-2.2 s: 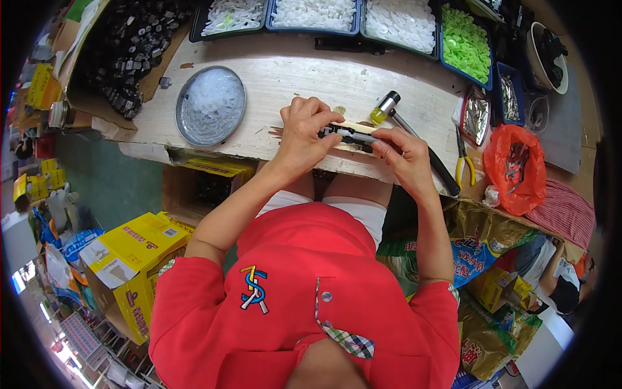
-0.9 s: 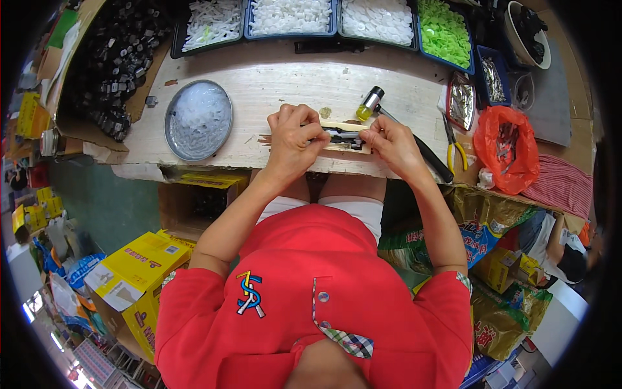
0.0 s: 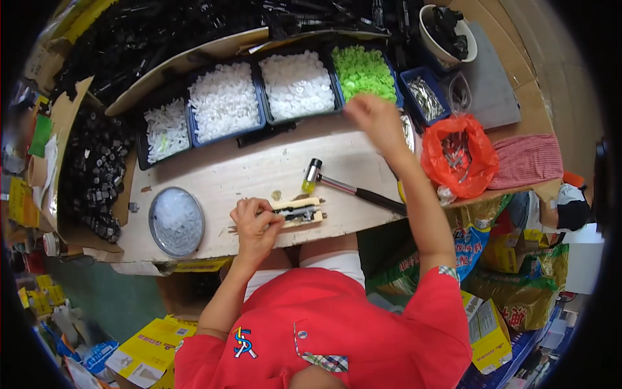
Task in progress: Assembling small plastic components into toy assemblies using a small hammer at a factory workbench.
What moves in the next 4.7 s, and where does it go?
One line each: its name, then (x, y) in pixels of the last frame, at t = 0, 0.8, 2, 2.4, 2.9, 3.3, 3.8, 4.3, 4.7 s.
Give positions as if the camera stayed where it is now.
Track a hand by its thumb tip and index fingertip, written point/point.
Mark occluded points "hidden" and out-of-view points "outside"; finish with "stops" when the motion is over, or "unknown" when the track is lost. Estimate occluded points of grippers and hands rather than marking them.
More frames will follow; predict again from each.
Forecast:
small hammer with yellow tip: (352, 191) (352, 191) (352, 191) (352, 191) (352, 191) (348, 189) (333, 215) (334, 217) (334, 209)
black plastic cover half: hidden (354, 40) (287, 213) (286, 214) (285, 214) (285, 212) (288, 212) stops
left hand: (282, 222)/(278, 221) (282, 223)/(280, 221) (266, 227)/(270, 207) (265, 224)/(269, 210) (267, 225)/(273, 206) (263, 223)/(284, 212) (268, 221)/(285, 210) (273, 223)/(285, 207) (274, 223)/(282, 206)
right hand: (350, 106)/(355, 106) (364, 32)/(359, 32) (329, 195)/(328, 195) (336, 197)/(337, 196) (338, 199)/(339, 197) (345, 192)/(345, 183) (337, 217)/(332, 203) (327, 221)/(335, 215) (329, 217)/(338, 213)

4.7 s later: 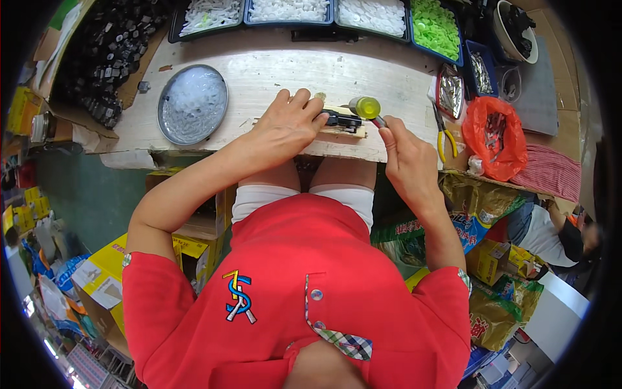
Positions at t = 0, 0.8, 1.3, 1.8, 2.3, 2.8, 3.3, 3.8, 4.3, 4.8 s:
small hammer with yellow tip: (384, 127) (367, 130) (345, 100) (319, 100) (315, 133) (388, 108) (425, 108) (435, 123) stops
black plastic toy body with inner mechanism: (335, 122) (335, 122) (335, 122) (335, 122) (335, 122) (328, 120) (331, 108) (311, 131) (317, 144) (323, 156)
black plastic cover half: (334, 118) (321, 117) (321, 115) (306, 114) (306, 114) (329, 117) (334, 105) (314, 130) (320, 142) (325, 153)
tiny black ring cap: hidden hidden hidden hidden hidden hidden (375, 132) (375, 132) (372, 133) (339, 150)
left hand: (308, 128)/(323, 113) (296, 117)/(316, 93) (297, 127)/(308, 112) (330, 159)/(334, 143) (261, 134)/(257, 124) (316, 129)/(319, 101) (318, 114)/(331, 96) (319, 119)/(323, 100) (326, 155)/(333, 137) (331, 165)/(333, 147)
right hand: (375, 135)/(384, 135) (365, 135)/(370, 130) (349, 102)/(355, 109) (322, 101)/(330, 107) (315, 133)/(325, 131) (387, 110)/(382, 119) (418, 105)/(421, 111) (382, 134)/(383, 134) (379, 135)/(379, 135) (344, 158)/(347, 153)

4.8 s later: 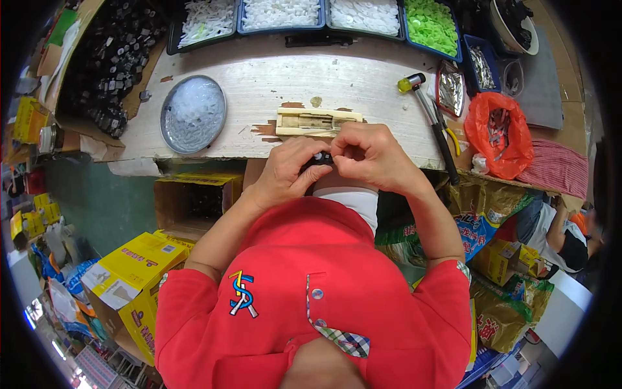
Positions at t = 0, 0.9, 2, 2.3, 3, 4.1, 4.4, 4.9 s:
black plastic toy body with inner mechanism: (319, 159) (314, 155) (299, 160) stops
black plastic cover half: (319, 158) (314, 153) (300, 158) stops
tiny black ring cap: (330, 154) (321, 153) (314, 157) hidden hidden hidden hidden hidden
left hand: (326, 169)/(328, 151) (316, 163)/(323, 159) (315, 172)/(312, 157) (315, 172)/(312, 157) (313, 171)/(311, 156) (317, 171)/(314, 157) stops
right hand: (337, 161)/(340, 157) (404, 109)/(404, 103) (336, 164)/(328, 158) (328, 167)/(319, 160) (332, 166)/(322, 159) (334, 156)/(330, 148) (334, 161)/(331, 152) (331, 161)/(332, 153)

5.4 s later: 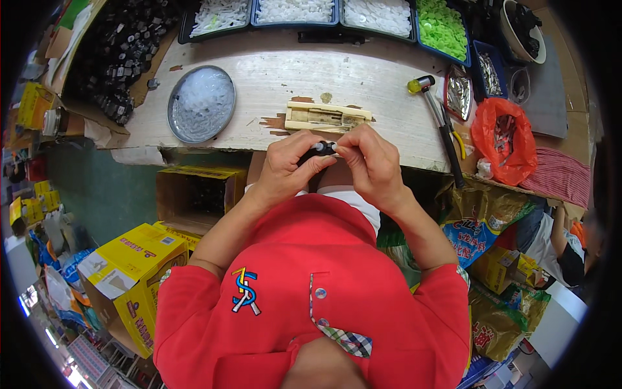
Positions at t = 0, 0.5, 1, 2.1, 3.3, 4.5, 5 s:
black plastic toy body with inner mechanism: (317, 151) (322, 147) (322, 154) (339, 86) (328, 48) stops
black plastic cover half: (317, 149) (322, 145) (322, 152) (339, 85) (327, 46) stops
left hand: (331, 162)/(325, 150) (334, 156)/(324, 145) (325, 163)/(312, 160) (320, 97)/(331, 80) (153, 93)/(146, 88) (155, 107)/(155, 104) (293, 117)/(296, 100)
right hand: (339, 149)/(345, 145) (342, 142)/(347, 141) (353, 153)/(350, 148) (389, 103)/(386, 109) outside (325, 134)/(314, 110) (323, 122)/(320, 102)

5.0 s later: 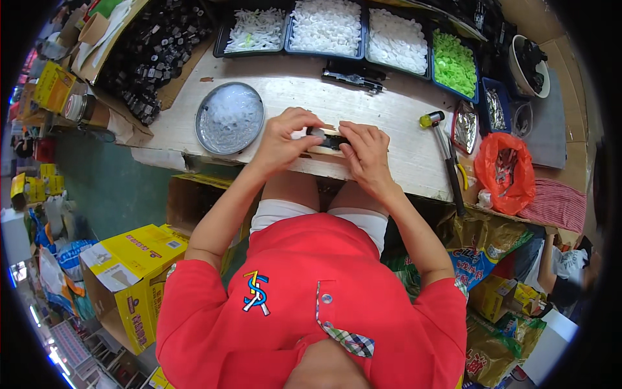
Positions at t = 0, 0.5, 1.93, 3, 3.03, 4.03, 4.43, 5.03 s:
black plastic shell half: (332, 141) (335, 143) (347, 146) hidden hidden (344, 144) (335, 143) (354, 146)
small white plastic gear: hidden hidden (332, 49) (347, 133) (346, 133) (333, 142) stops
left hand: (317, 141)/(321, 126) (317, 138)/(317, 130) (329, 47)/(329, 42) (335, 133)/(342, 125) (334, 133)/(341, 125) (329, 136)/(331, 127) (328, 142)/(331, 131) (330, 143)/(322, 131)
right hand: (342, 148)/(341, 130) (342, 145)/(343, 134) (470, 131)/(470, 127) (354, 133)/(355, 128) (352, 133)/(355, 129) (350, 140)/(352, 138) (342, 143)/(341, 139) (399, 134)/(401, 130)

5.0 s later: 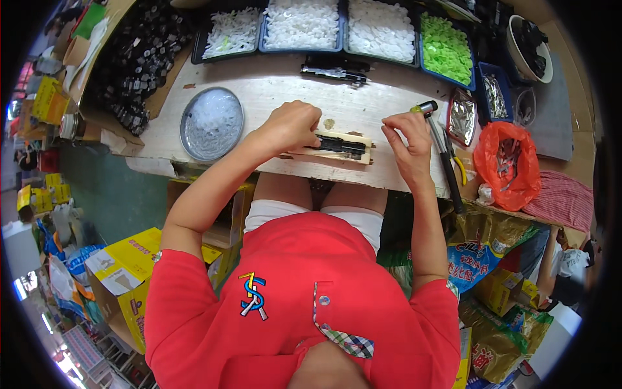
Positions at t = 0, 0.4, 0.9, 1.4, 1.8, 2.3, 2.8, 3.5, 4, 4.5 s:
small white plastic lever: hidden hidden hidden hidden (360, 110) (332, 146) (331, 142) hidden hidden hidden
left hand: (314, 143)/(306, 131) (365, 54)/(366, 44) (378, 64)/(379, 54) (371, 61)/(370, 56) (354, 109)/(357, 106) (326, 148)/(330, 142) (321, 145)/(326, 138) (322, 149)/(324, 137) (427, 64)/(428, 64) (427, 73)/(426, 68)
right hand: (386, 130)/(387, 126) (411, 138)/(411, 129) (402, 140)/(402, 133) (395, 142)/(396, 135) (395, 126)/(391, 120) (338, 139)/(335, 135) (339, 148)/(338, 145) (358, 144)/(355, 136) (456, 123)/(457, 120) (459, 124)/(456, 121)

